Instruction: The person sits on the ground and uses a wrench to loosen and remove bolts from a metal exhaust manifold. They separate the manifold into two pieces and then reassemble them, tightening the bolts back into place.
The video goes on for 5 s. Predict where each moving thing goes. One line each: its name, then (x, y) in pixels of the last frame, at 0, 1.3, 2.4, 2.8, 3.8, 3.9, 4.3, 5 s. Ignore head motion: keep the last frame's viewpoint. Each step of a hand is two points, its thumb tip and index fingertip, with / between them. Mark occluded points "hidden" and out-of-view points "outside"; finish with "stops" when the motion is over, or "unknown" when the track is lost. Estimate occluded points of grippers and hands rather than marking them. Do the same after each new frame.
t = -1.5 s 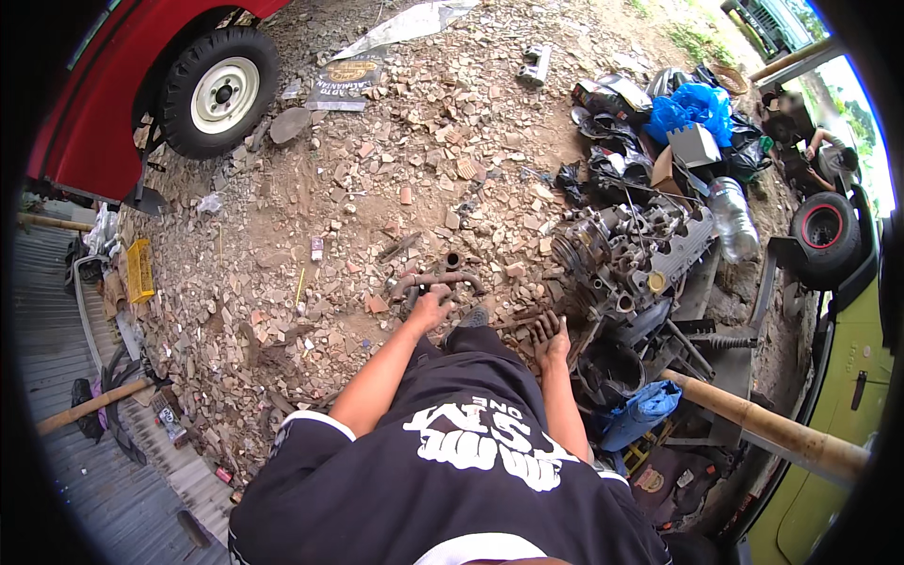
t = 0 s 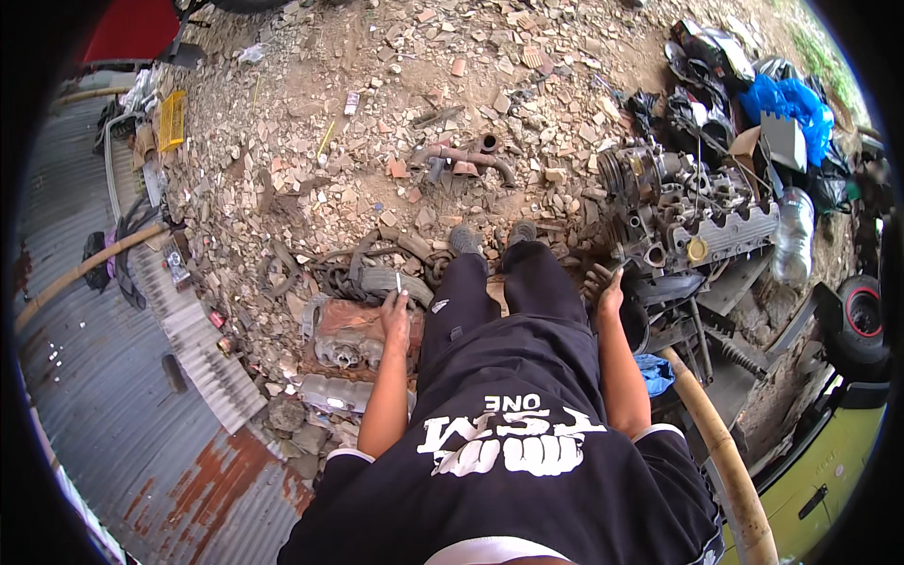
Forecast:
rusty exhaust manifold with turbocharger: (465, 158) (465, 158) (465, 158) (465, 158) (465, 158) (465, 158) (465, 158) (466, 186)
steel combination wrench: (616, 273) (485, 263) (516, 167) (521, 172) (533, 183) (532, 179) (507, 159) (526, 181)
left hand: (404, 292)/(409, 290) (479, 277)/(492, 273) (466, 203)/(460, 205) (469, 201)/(463, 206) (473, 208)/(459, 198) (469, 206)/(455, 194) (449, 195)/(443, 186) (450, 207)/(434, 189)
right hand: (621, 267)/(594, 265) (491, 271)/(490, 268) (514, 170)/(517, 179) (525, 171)/(535, 167) (530, 192)/(540, 186) (529, 187)/(538, 180) (512, 171)/(517, 167) (524, 187)/(529, 181)

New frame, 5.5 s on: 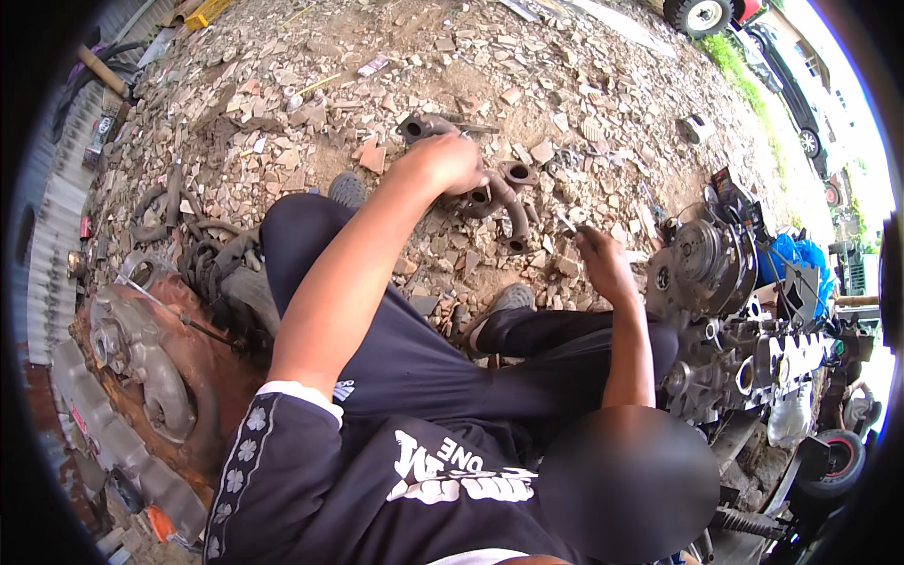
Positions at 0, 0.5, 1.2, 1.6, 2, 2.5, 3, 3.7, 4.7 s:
steel combination wrench: (572, 226) (573, 197) (551, 225) (557, 237) (558, 241) (563, 239) (551, 237) (568, 247) (559, 251)
left hand: (479, 181)/(470, 164) (464, 178)/(456, 163) (443, 198)/(443, 162) (448, 196)/(453, 165) (455, 183)/(451, 169) (472, 197)/(453, 164) (462, 192)/(445, 177) (455, 175)/(447, 174) (451, 186)/(456, 188)
right hand: (579, 234)/(581, 227) (570, 210)/(565, 212) (543, 235)/(552, 245) (553, 246)/(560, 256) (553, 250)/(564, 266) (556, 245)/(563, 257) (548, 247)/(558, 260) (566, 254)/(572, 273) (556, 256)/(565, 273)

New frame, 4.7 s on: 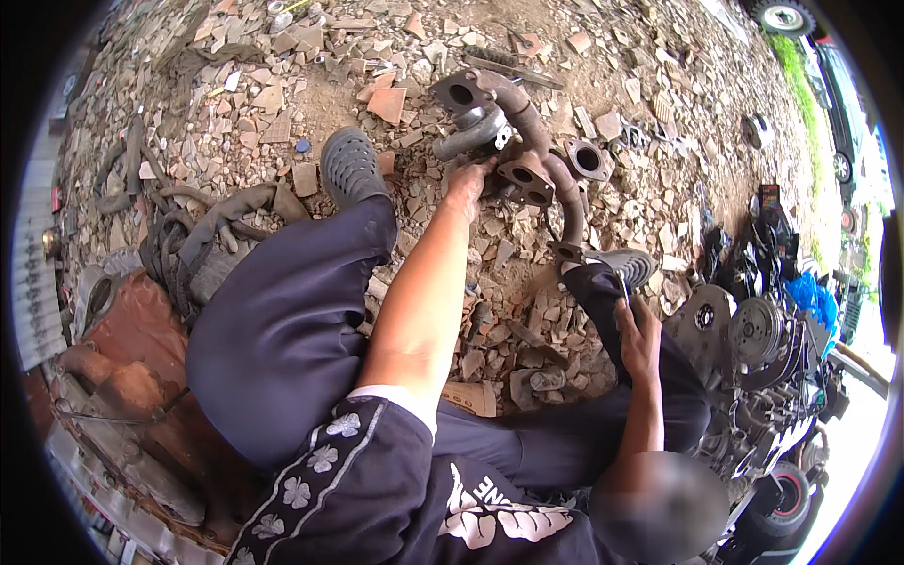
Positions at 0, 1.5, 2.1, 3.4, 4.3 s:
steel combination wrench: (624, 291) (779, 317) (657, 123) (617, 206) (586, 146)
left hand: (494, 156)/(500, 157) (627, 387)/(637, 326) (618, 258)/(611, 187) (544, 102)/(489, 77) (546, 124)/(503, 87)
right hand: (621, 300)/(623, 317) (770, 338)/(753, 306) (647, 121)/(647, 127) (611, 196)/(612, 198) (589, 154)/(592, 146)

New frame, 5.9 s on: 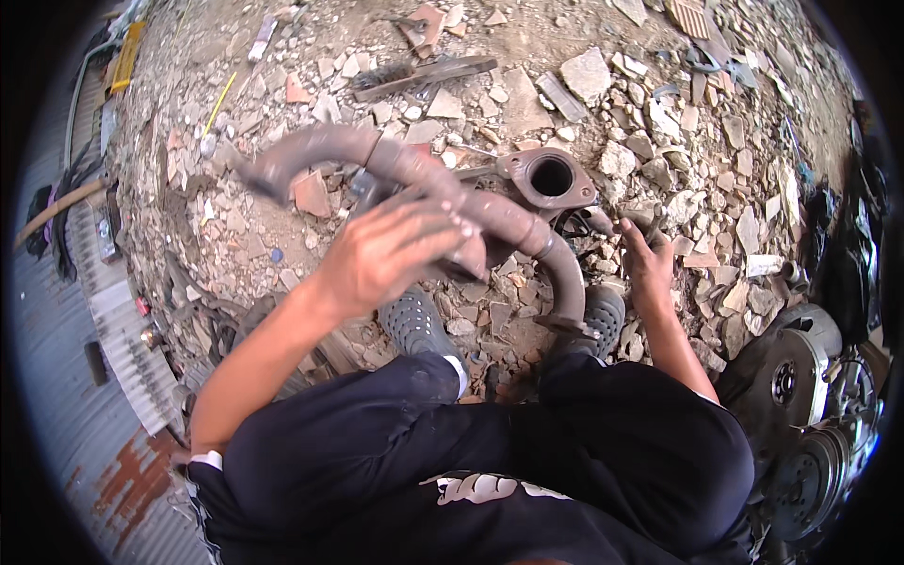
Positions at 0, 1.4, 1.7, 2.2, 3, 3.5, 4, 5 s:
rusty exhaust manifold with turbocharger: (459, 219) (478, 192) (447, 206) (477, 174) (485, 191) stops
steel combination wrench: hidden hidden (487, 220) (395, 252) (566, 182) (564, 176) (554, 175) (556, 172)
left hand: (439, 271)/(465, 238) (415, 195)/(415, 167) (403, 214)/(406, 195) (412, 244)/(414, 224) (423, 197)/(420, 186) (425, 202)/(421, 184) (422, 202)/(416, 185) (420, 198)/(404, 182)

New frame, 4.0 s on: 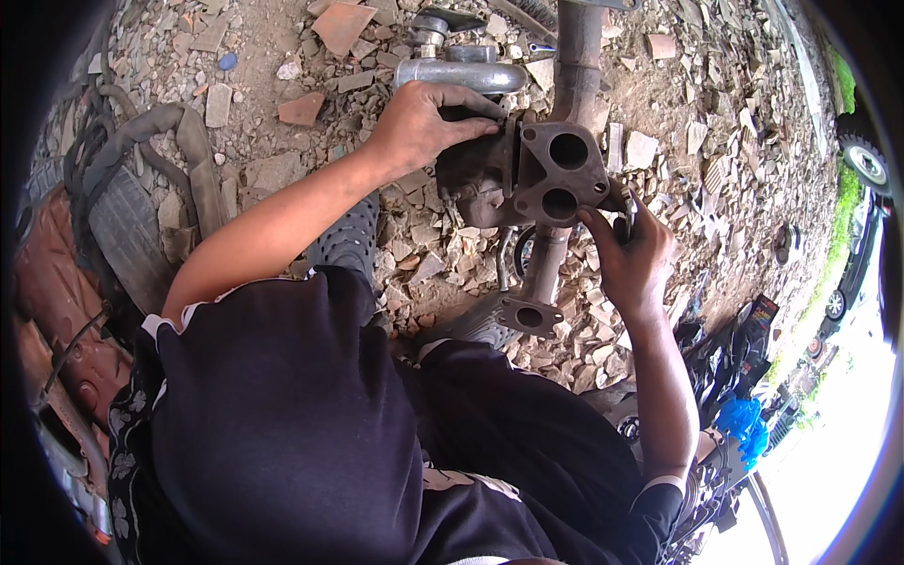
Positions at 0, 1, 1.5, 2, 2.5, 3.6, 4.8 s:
steel combination wrench: (629, 215) (630, 213) (629, 212) (629, 213) (629, 214) (613, 227) (611, 223)
left hand: (493, 133)/(494, 114) (485, 126)/(491, 103) (488, 123)/(497, 102) (489, 125)/(500, 98) (491, 127)/(494, 109) (472, 132)/(496, 100) (483, 122)/(508, 89)
right hand: (585, 212)/(608, 182) (582, 209)/(606, 181) (582, 210)/(605, 182) (581, 211)/(606, 181) (580, 210)/(603, 184) (566, 221)/(586, 196) (565, 221)/(586, 191)

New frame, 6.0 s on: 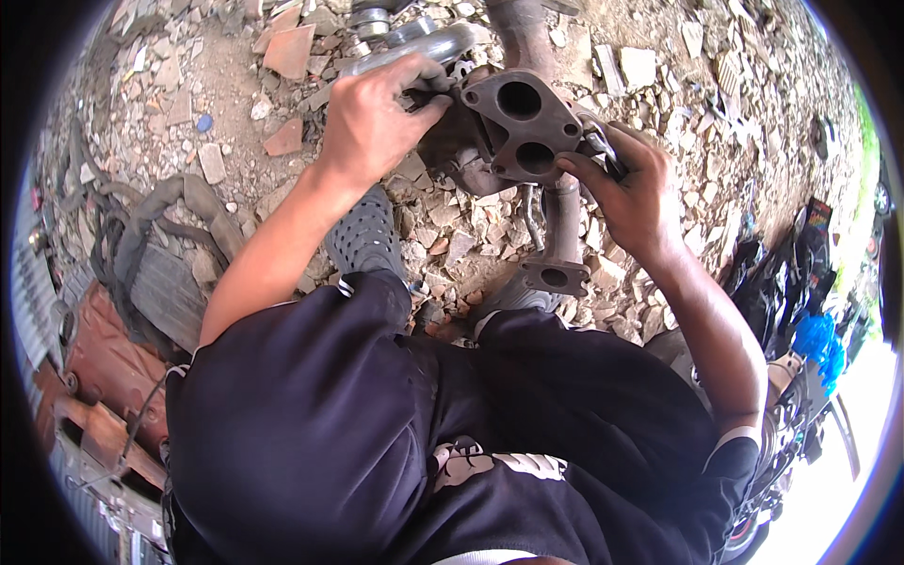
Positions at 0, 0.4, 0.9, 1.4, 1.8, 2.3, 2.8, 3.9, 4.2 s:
steel combination wrench: (606, 148) (615, 133) (611, 49) (619, 44) (622, 50) (617, 53) stops
left hand: (444, 100)/(442, 70) (417, 77)/(424, 41) (440, 87)/(442, 28) (445, 66)/(450, 27) (427, 81)/(440, 49) (452, 109)/(446, 94) (405, 162)/(420, 89) (454, 97)/(449, 54) (451, 95)/(456, 42)
right hand: (560, 164)/(572, 124) (583, 132)/(579, 114) (598, 42)/(590, 50) (590, 32)/(575, 41) (572, 32)/(587, 66) (563, 40)/(580, 73) (559, 43)/(588, 75) (556, 46)/(582, 73) (554, 48)/(574, 76)

